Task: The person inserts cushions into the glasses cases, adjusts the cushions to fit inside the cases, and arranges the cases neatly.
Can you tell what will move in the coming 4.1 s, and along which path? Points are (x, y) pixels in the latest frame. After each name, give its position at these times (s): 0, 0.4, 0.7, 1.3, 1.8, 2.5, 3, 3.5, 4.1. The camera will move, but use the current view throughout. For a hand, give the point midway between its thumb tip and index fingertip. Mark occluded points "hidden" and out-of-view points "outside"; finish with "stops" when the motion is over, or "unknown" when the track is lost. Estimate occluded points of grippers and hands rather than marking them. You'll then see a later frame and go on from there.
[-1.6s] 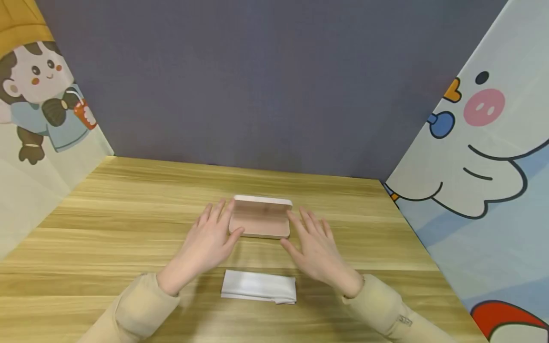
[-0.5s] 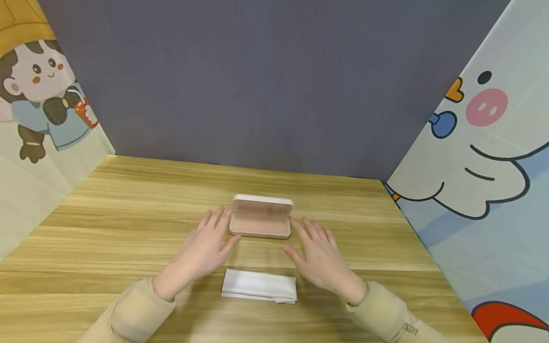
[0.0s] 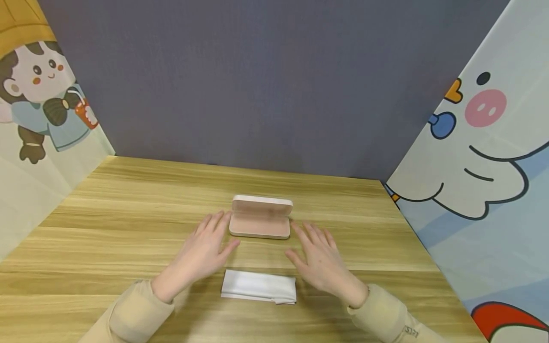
left hand: (235, 227) (236, 230) (236, 232) (234, 241) (232, 247) (232, 254) (232, 261) (232, 265) (231, 273)
right hand: (292, 238) (291, 242) (292, 246) (291, 253) (290, 260) (290, 264) (289, 269) (289, 273) (289, 277)

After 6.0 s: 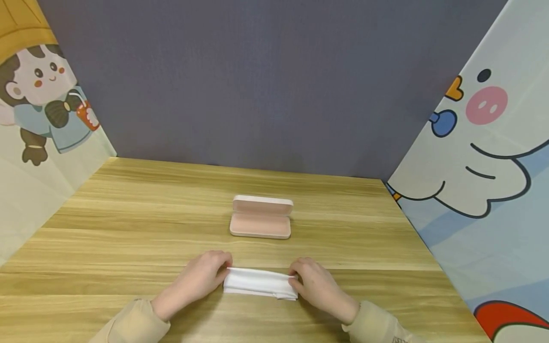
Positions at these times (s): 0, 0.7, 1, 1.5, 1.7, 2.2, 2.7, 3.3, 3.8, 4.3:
white folded cloth: (261, 283) (261, 274) (261, 271) (260, 263) (260, 258) (260, 247) (261, 242) (260, 233) (259, 230) (259, 226)
left hand: (229, 273) (232, 266) (231, 263) (229, 257) (229, 252) (230, 243) (231, 234) (228, 223) (229, 219) (229, 217)
right hand: (291, 282) (292, 274) (293, 270) (292, 263) (292, 259) (292, 248) (291, 242) (289, 234) (290, 230) (290, 225)

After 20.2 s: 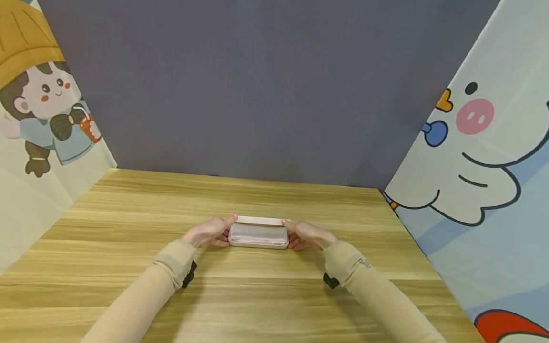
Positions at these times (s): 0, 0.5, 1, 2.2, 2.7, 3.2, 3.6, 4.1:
right hand: (285, 232) (285, 232) (284, 234) (286, 237) (287, 238) (285, 238) (286, 239) (285, 243)

